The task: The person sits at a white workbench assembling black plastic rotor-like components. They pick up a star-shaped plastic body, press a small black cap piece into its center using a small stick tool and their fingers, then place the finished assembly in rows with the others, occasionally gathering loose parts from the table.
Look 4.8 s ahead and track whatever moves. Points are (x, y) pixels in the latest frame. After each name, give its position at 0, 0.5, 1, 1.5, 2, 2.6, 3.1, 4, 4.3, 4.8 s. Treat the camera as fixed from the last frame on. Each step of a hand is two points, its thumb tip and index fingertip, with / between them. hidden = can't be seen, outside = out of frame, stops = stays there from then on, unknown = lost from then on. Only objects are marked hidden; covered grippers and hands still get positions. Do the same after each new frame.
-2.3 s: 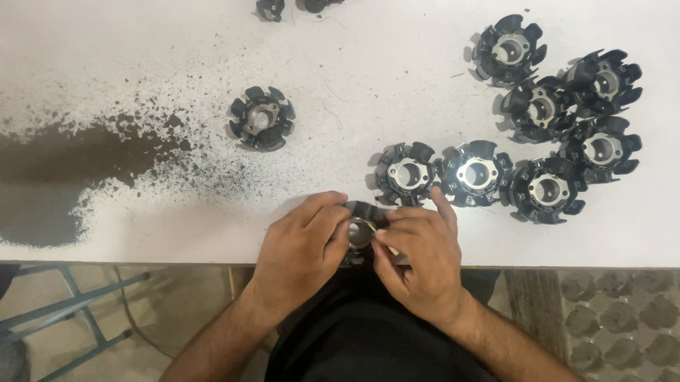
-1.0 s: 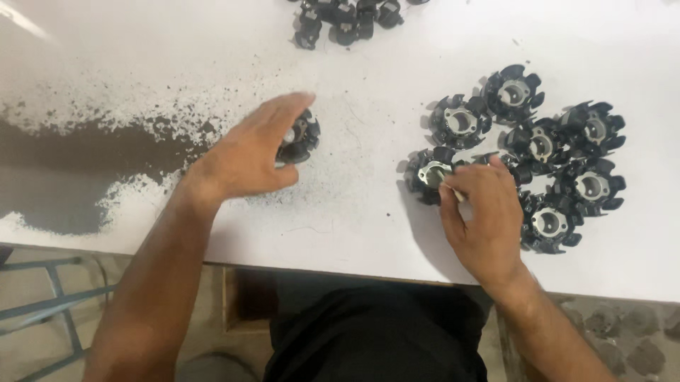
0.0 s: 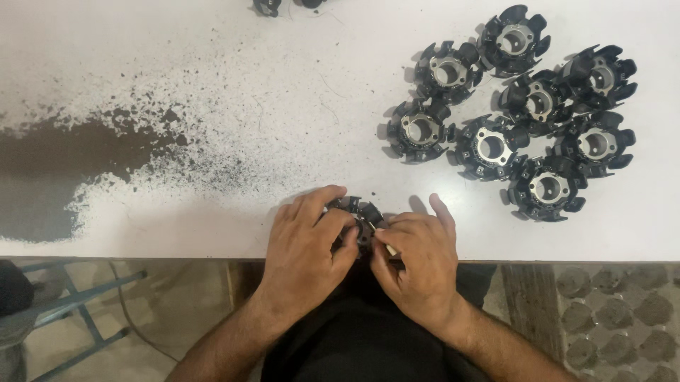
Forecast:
small blade tool with cream handle: (387, 245) (386, 245) (383, 246) (381, 239) (388, 228) (368, 229) (362, 228) (441, 217) stops
black star-shaped rotor body: (356, 225) (356, 226) (356, 226) (353, 228) (352, 231) (359, 237) (359, 236) (417, 123) (433, 132) (494, 157)
black star-shaped rotor body: (421, 131) (421, 131) (421, 131) (421, 131) (421, 131) (421, 131) (421, 131) (421, 131) (435, 141) (493, 167)
black star-shaped rotor body: (490, 147) (490, 147) (490, 147) (490, 147) (490, 147) (490, 147) (490, 147) (490, 147) (490, 147) (492, 172)
black star-shaped rotor body: (548, 189) (548, 189) (548, 189) (548, 189) (548, 189) (548, 189) (548, 189) (552, 197) (605, 143) outside
black star-shaped rotor body: (596, 144) (596, 144) (596, 144) (596, 144) (596, 144) (596, 144) (596, 144) (596, 144) (587, 150) (677, 90)
left hand: (352, 236)/(347, 223) (361, 231)/(351, 227) (350, 229)/(350, 225) (354, 227)/(345, 224) (344, 226)/(340, 217) (346, 233)/(342, 221) (343, 239)/(340, 227) (435, 158)/(419, 75) (457, 171)/(445, 72) (493, 197)/(522, 116)
right hand: (377, 241)/(381, 234) (375, 241)/(380, 230) (375, 244)/(380, 237) (377, 243)/(378, 231) (378, 230)/(382, 220) (369, 245)/(375, 236) (368, 241)/(369, 239) (506, 224)/(534, 204) (541, 184)/(576, 164) (616, 109)/(678, 80)

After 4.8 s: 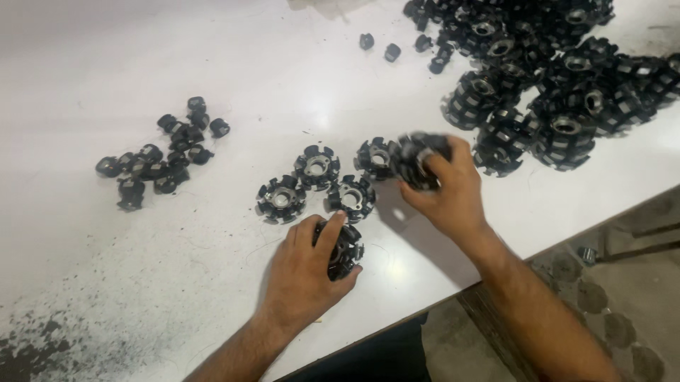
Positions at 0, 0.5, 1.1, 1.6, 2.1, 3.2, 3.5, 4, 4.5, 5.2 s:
small blade tool with cream handle: (306, 314) (306, 314) (306, 314) (306, 314) (306, 314) outside outside (272, 264) (275, 250) (350, 279)
black star-shaped rotor body: (280, 198) (280, 198) (280, 198) (355, 200) (461, 240) hidden hidden hidden hidden hidden
black star-shaped rotor body: (338, 247) (387, 266) (456, 123) stops
black star-shaped rotor body: (342, 254) (390, 273) hidden hidden hidden hidden hidden hidden hidden hidden
black star-shaped rotor body: (344, 258) (391, 278) hidden hidden hidden hidden hidden hidden hidden hidden
black star-shaped rotor body: (423, 160) (468, 215) (559, 159) (566, 157) (566, 157) hidden hidden hidden hidden hidden
black star-shaped rotor body: (418, 167) (462, 219) (554, 165) (556, 164) (556, 164) hidden hidden hidden hidden hidden
black star-shaped rotor body: (377, 159) (456, 224) (549, 170) (548, 171) (548, 171) hidden hidden hidden hidden hidden
black star-shaped rotor body: (317, 167) (317, 167) (317, 167) (316, 165) (452, 222) hidden hidden hidden hidden hidden
left hand: (354, 276)/(340, 213) (400, 294)/(408, 236) (430, 170)/(419, 109) (327, 192)/(308, 134) (454, 254)/(465, 191) outside outside (223, 239)/(215, 221) (176, 188)/(160, 165) (227, 356)/(213, 319)
right hand: (400, 185)/(419, 159) (446, 239)/(468, 214) (520, 174)/(564, 152) (348, 230)/(365, 173) (435, 261)/(496, 207) (279, 192)/(299, 149) outside (321, 285)/(314, 260) (286, 248)/(271, 235) (353, 291)/(359, 276)

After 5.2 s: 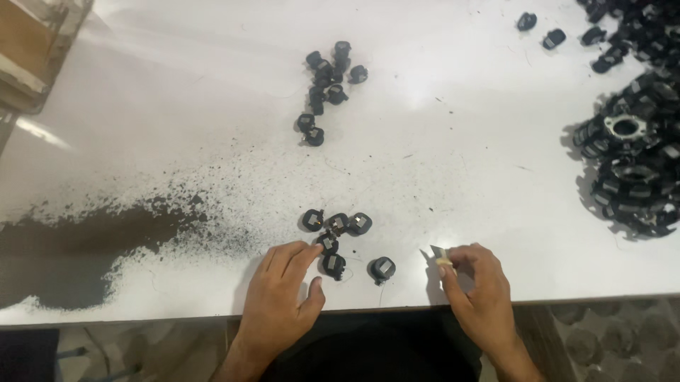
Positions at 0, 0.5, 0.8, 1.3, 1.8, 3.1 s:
small blade tool with cream handle: (441, 257) (383, 278) (372, 265) (387, 276) (382, 315) (377, 316)
small black cap piece: (334, 265) (331, 278) (360, 286) (371, 286) (368, 288) (368, 294)
small black cap piece: (382, 268) (383, 267) (385, 223) stops
left hand: (324, 280)/(320, 245) (340, 279)/(337, 269) (362, 276)/(358, 267) (362, 304)/(363, 287) (358, 307)/(356, 297) (359, 310)/(359, 303)
right hand: (443, 269)/(453, 256) (389, 299)/(376, 287) (363, 307)/(369, 277) (370, 305)/(382, 282) (379, 320)/(387, 308) (377, 322)/(380, 320)

